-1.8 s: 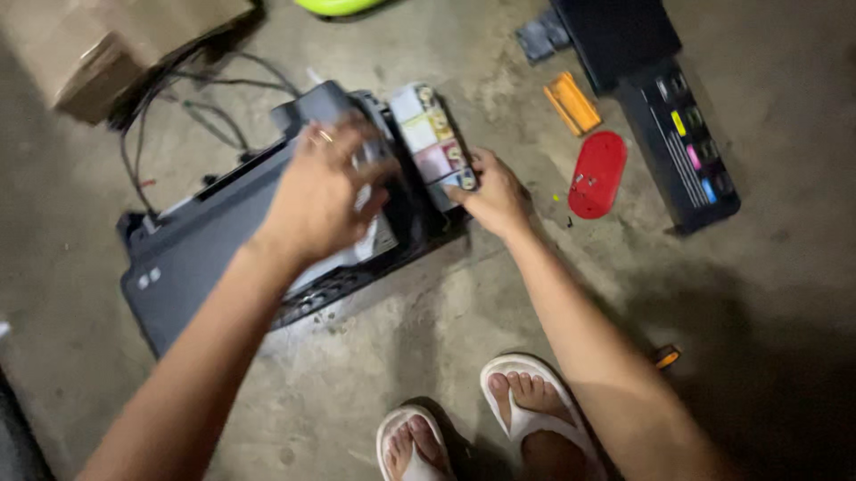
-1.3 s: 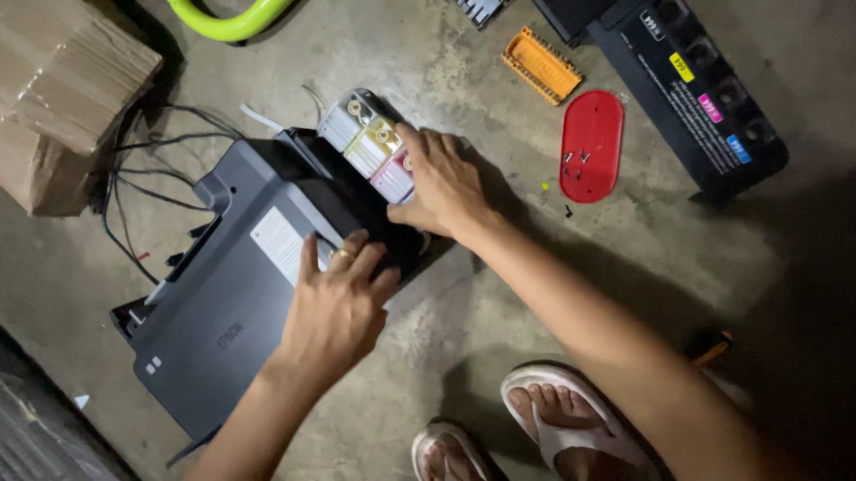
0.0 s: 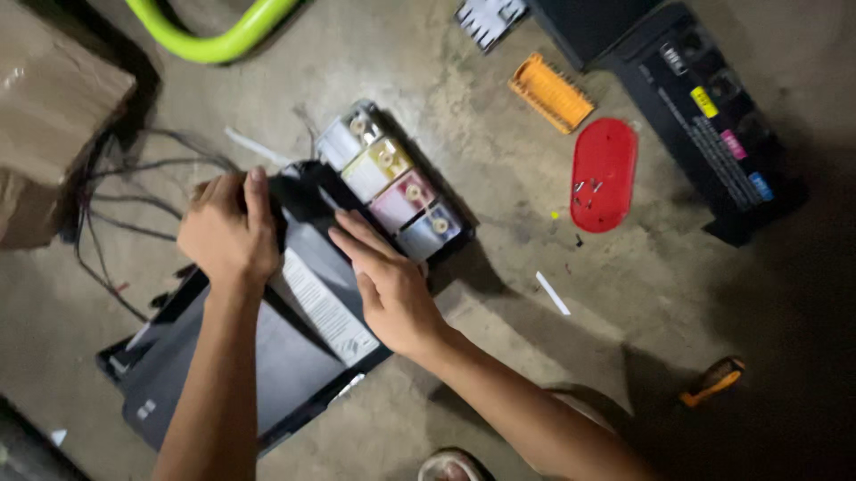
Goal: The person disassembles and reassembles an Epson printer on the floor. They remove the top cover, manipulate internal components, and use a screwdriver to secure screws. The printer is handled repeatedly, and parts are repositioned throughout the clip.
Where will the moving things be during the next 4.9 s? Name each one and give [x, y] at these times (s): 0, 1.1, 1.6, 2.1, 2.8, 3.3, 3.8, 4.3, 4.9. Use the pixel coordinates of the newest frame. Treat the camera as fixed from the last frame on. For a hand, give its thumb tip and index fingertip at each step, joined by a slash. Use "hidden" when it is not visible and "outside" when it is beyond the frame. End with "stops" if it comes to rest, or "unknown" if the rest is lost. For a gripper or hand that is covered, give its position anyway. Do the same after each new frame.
black Epson printer: [274, 321] [189, 361] [199, 322] [215, 328] [195, 324] [169, 351] [189, 365] [186, 368] [193, 356]
left hand: [263, 170]/[258, 187] [70, 456]/[80, 430] [139, 399]/[164, 382] [149, 400]/[192, 390] [144, 369]/[105, 357] [108, 415]/[102, 394] [191, 456]/[213, 435] [212, 443]/[214, 441] [143, 335]/[105, 318]
right hand: [360, 265]/[342, 227] [309, 280]/[280, 272] [281, 276]/[255, 263] [294, 289]/[249, 276] [214, 346]/[178, 327] [178, 380]/[149, 345] [313, 416]/[270, 418] [269, 410]/[235, 389] [173, 318]/[133, 281]

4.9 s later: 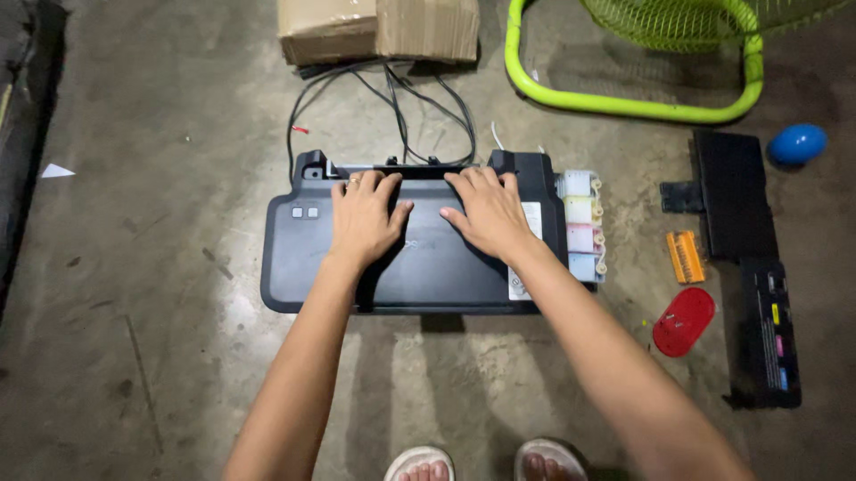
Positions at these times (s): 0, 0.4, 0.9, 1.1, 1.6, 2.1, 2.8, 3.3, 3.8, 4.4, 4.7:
black Epson printer: [417, 243] [414, 238] [409, 228] [404, 222] [407, 227] [406, 238] [428, 194] [428, 197] [437, 205] [429, 207] [426, 206]
orange and black screwdriver: outside outside outside outside outside outside [608, 342] [591, 242] [633, 261] [639, 262] [654, 264]
left hand: [410, 205]/[397, 175] [410, 203]/[395, 172] [405, 205]/[387, 172] [406, 204]/[387, 171] [411, 213]/[394, 172] [412, 190]/[405, 174] [485, 201]/[491, 180] [484, 219]/[497, 197] [470, 203]/[481, 182] [467, 204]/[471, 181] [464, 202]/[467, 176]
right hand: [444, 214]/[450, 176] [441, 211]/[446, 174] [440, 210]/[443, 173] [441, 211]/[444, 174] [442, 214]/[442, 168] [670, 248]/[669, 242] [607, 319]/[622, 313] [586, 242]/[599, 237] [625, 264]/[632, 261] [628, 266]/[636, 261] [636, 268]/[642, 261]

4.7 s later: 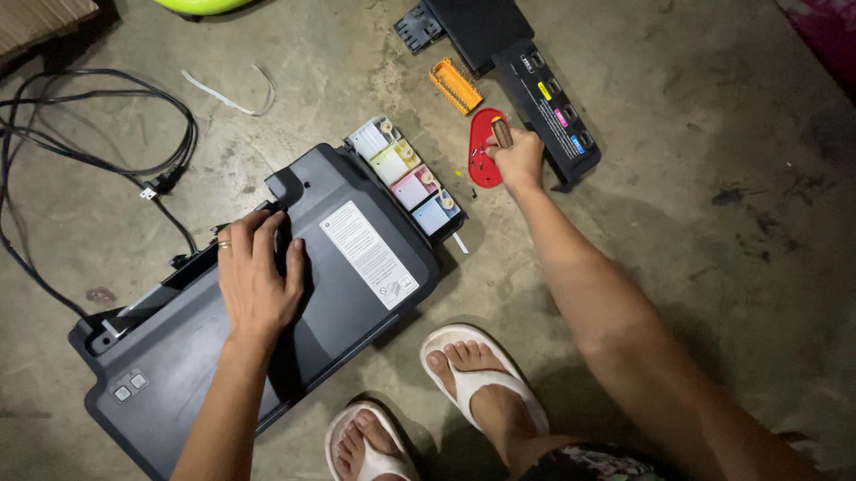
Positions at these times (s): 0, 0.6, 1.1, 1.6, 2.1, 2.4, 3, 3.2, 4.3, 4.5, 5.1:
black Epson printer: [262, 307] [260, 312] [258, 315] [257, 317] [250, 329] [238, 347] [187, 404] stops
orange and black screwdriver: [502, 134] [484, 132] [484, 132] [480, 130] [427, 154] [353, 196] [241, 269] [232, 285] [59, 388] [41, 367] [42, 348]
left hand: [297, 243]/[279, 215] [297, 245]/[279, 217] [296, 245]/[278, 217] [295, 245]/[278, 218] [294, 253]/[276, 225] [290, 266]/[266, 236] [252, 296]/[233, 287] [237, 305]/[221, 305] [128, 358]/[109, 363] [128, 352]/[110, 355] [132, 342]/[113, 346]
right hand: [489, 151]/[491, 140] [476, 150]/[489, 144] [471, 150]/[486, 152] [466, 145]/[478, 147] [417, 168]/[428, 168] [354, 213]/[364, 208] [262, 282]/[273, 273] [252, 292]/[264, 285] [131, 267]/[146, 288] [135, 263]/[140, 260] [134, 273]/[137, 259]

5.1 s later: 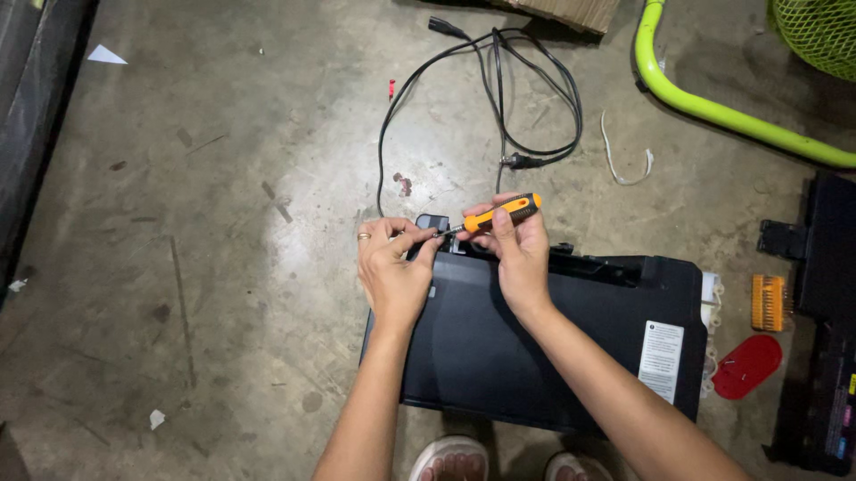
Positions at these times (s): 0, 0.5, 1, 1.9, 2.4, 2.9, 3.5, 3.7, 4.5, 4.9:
orange and black screwdriver: [494, 215] [486, 216] [465, 214] [458, 216] [444, 226] [445, 221] [447, 220] [446, 222] [451, 225] [475, 219]
left hand: [436, 241]/[430, 232] [437, 242]/[432, 232] [435, 242]/[429, 234] [413, 254]/[412, 213] [415, 253]/[409, 206] [414, 251]/[406, 204] [407, 250]/[403, 207] [409, 251]/[408, 209] [415, 252]/[406, 201] [414, 251]/[409, 201]
right hand: [502, 210]/[496, 201] [487, 216]/[488, 201] [456, 226]/[458, 205] [448, 232]/[450, 216] [438, 241]/[442, 218] [440, 237]/[442, 215] [439, 235]/[442, 212] [439, 236]/[441, 212] [441, 236]/[445, 216] [460, 230]/[465, 219]

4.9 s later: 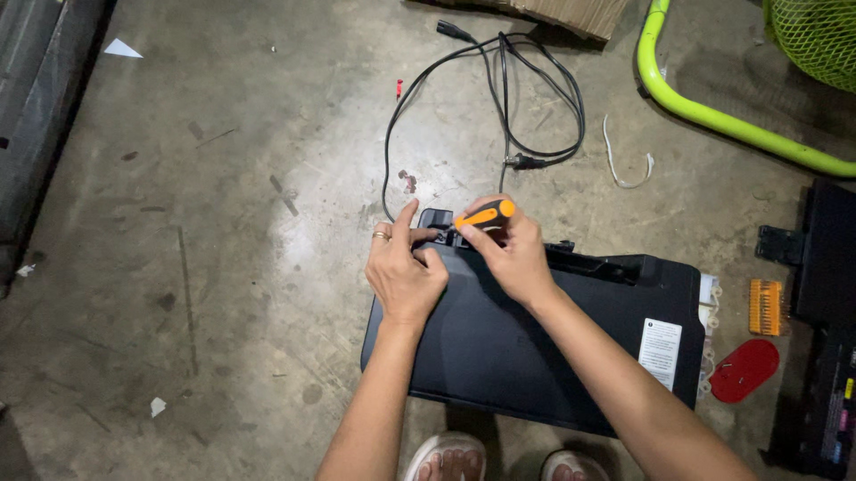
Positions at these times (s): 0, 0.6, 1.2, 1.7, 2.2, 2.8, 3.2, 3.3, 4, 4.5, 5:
orange and black screwdriver: [479, 218] [475, 227] [481, 222] [477, 225] [466, 227] [469, 227] [468, 231] [467, 232] [470, 228] stops
right hand: [464, 229]/[469, 218] [461, 238]/[465, 228] [465, 233]/[470, 220] [462, 235]/[467, 226] [453, 239]/[458, 221] [455, 241]/[458, 226] [454, 243]/[457, 226] [453, 244]/[457, 227] [457, 239]/[459, 226] stops

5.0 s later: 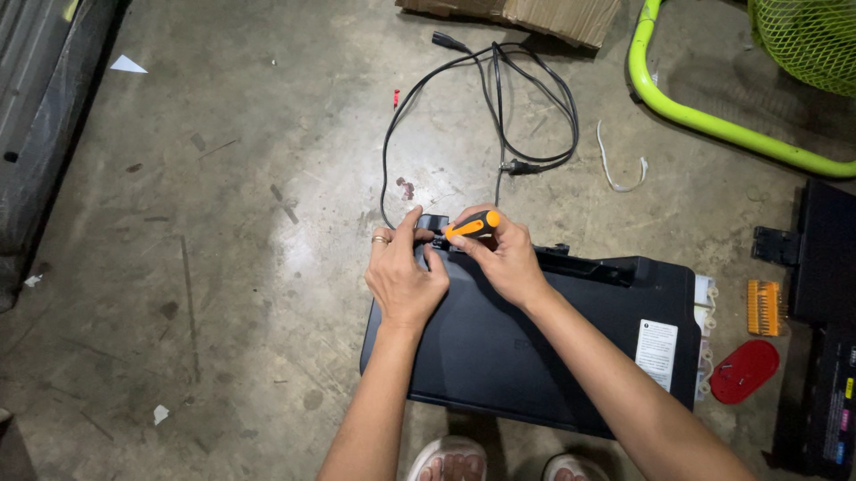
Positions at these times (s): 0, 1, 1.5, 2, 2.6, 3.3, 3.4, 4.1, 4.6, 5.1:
orange and black screwdriver: [469, 226] [463, 230] [452, 225] [444, 220] [435, 215] [430, 235] [433, 234] [433, 233] [434, 232] [438, 216]
left hand: [425, 250]/[418, 207] [425, 249]/[416, 206] [433, 244]/[431, 224] [435, 241]/[430, 235] [414, 248]/[416, 229] [417, 241]/[422, 233] [418, 241]/[422, 235] [422, 243]/[421, 237] [404, 238]/[408, 223] [392, 233]/[399, 213]
right hand: [454, 240]/[457, 225] [450, 242]/[453, 225] [442, 239]/[450, 221] [444, 239]/[435, 199] [413, 224]/[437, 194] [429, 229]/[427, 214] [426, 223]/[432, 210] [409, 240]/[408, 218] [428, 222]/[439, 201] [420, 234]/[427, 213]

